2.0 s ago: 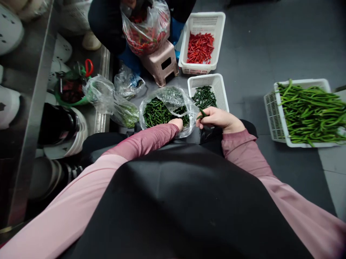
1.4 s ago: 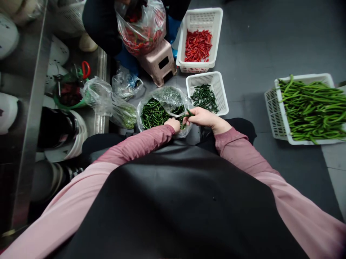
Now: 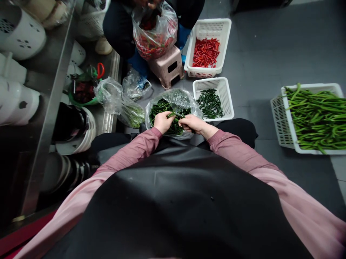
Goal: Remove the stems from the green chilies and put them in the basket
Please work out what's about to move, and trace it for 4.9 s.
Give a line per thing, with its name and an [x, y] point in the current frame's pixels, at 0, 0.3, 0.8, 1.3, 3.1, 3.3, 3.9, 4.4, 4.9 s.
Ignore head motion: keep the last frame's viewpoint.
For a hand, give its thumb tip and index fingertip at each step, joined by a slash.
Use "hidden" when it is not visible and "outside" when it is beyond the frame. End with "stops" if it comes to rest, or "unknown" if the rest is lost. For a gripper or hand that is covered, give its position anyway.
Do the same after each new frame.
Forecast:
bunch of green chilies: [182, 121] [180, 118] [183, 118] [184, 117] [196, 112] [194, 112] [187, 116] [188, 123] [188, 123]
left hand: [175, 116]/[174, 116] [175, 111]/[174, 115] [176, 111]/[173, 117] [173, 113]/[177, 117] [186, 130]/[186, 129] [180, 127]/[180, 125] [179, 120]/[177, 120] [182, 125]/[183, 124] [183, 130]/[181, 127]
right hand: [179, 122]/[181, 125] [176, 121]/[178, 123] [179, 124]/[180, 123] [180, 121]/[183, 118] [186, 113]/[191, 114] [185, 113]/[190, 115] [181, 118]/[180, 117] [179, 116]/[182, 118] [181, 119]/[182, 120]

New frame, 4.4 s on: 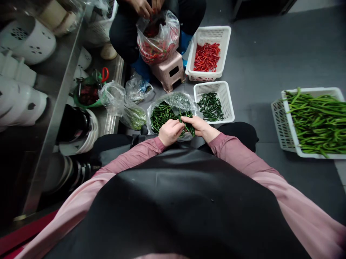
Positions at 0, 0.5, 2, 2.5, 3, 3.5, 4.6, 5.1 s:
bunch of green chilies: hidden hidden hidden hidden [190, 121] [190, 119] [194, 114] [192, 116]
left hand: [182, 127]/[183, 126] [183, 132]/[182, 129] [180, 129]/[177, 129] [180, 119]/[180, 123] [180, 123]/[180, 122] [183, 134]/[184, 134] [180, 126]/[181, 126] unknown

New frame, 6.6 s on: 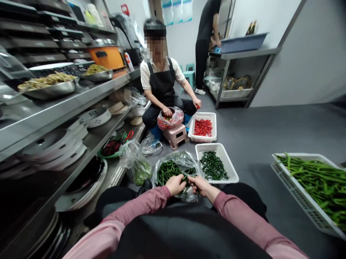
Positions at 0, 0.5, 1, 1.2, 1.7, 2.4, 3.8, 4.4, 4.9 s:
bunch of green chilies: [188, 181] [190, 186] [188, 184] [187, 181] [190, 179] [187, 177] [195, 173] [195, 176] [189, 181]
left hand: [186, 183]/[184, 183] [186, 188]/[182, 188] [189, 178]/[184, 181] [187, 173]/[183, 179] unknown
right hand: [187, 176]/[190, 182] [189, 184]/[189, 187] [186, 185]/[185, 188] [185, 180]/[187, 182] [185, 180]/[187, 180] [182, 178]/[183, 177] [190, 171]/[193, 173] [189, 176]/[193, 174] [184, 184]/[187, 182]

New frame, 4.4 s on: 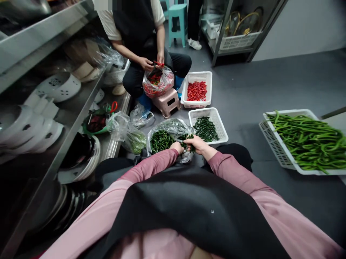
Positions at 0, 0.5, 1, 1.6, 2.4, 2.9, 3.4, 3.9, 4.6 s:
bunch of green chilies: [189, 141] [183, 146] [182, 145] [182, 141] [187, 136] [193, 137] [190, 139] [186, 146] [186, 146]
left hand: [185, 149]/[183, 148] [179, 141]/[178, 145] [174, 146]/[176, 147] [179, 139]/[179, 139] [177, 141]/[175, 147] [185, 149]/[183, 150] [180, 143]/[181, 142] [173, 145]/[174, 144] [178, 154]/[177, 155]
right hand: [183, 142]/[187, 140] [178, 149]/[181, 147] [180, 149]/[180, 148] [178, 145]/[178, 141] [181, 135]/[182, 135] [191, 130]/[191, 133] [185, 136]/[186, 136] [180, 145]/[182, 145] [182, 145]/[184, 144]

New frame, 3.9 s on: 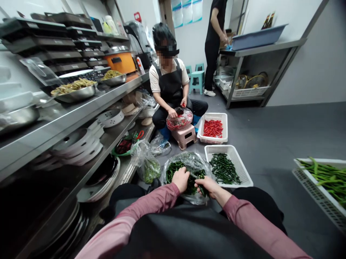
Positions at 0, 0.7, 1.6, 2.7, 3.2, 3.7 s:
bunch of green chilies: [201, 183] [201, 184] [198, 176] [201, 174] [201, 175] hidden
left hand: [187, 179]/[188, 178] [191, 192]/[189, 193] [193, 170]/[193, 173] [192, 176]/[191, 178] [189, 177]/[189, 178] [193, 188]/[191, 191]
right hand: [194, 180]/[196, 181] [196, 181]/[199, 181] [195, 179]/[194, 173] [195, 175]/[198, 173] [197, 176]/[199, 176] unknown

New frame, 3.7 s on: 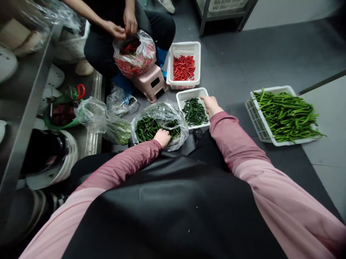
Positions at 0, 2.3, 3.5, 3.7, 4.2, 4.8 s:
left hand: [170, 137]/[168, 139] [157, 126]/[160, 122] [161, 139]/[161, 136] [159, 129]/[157, 130] [160, 124]/[157, 128] [163, 128]/[163, 121]

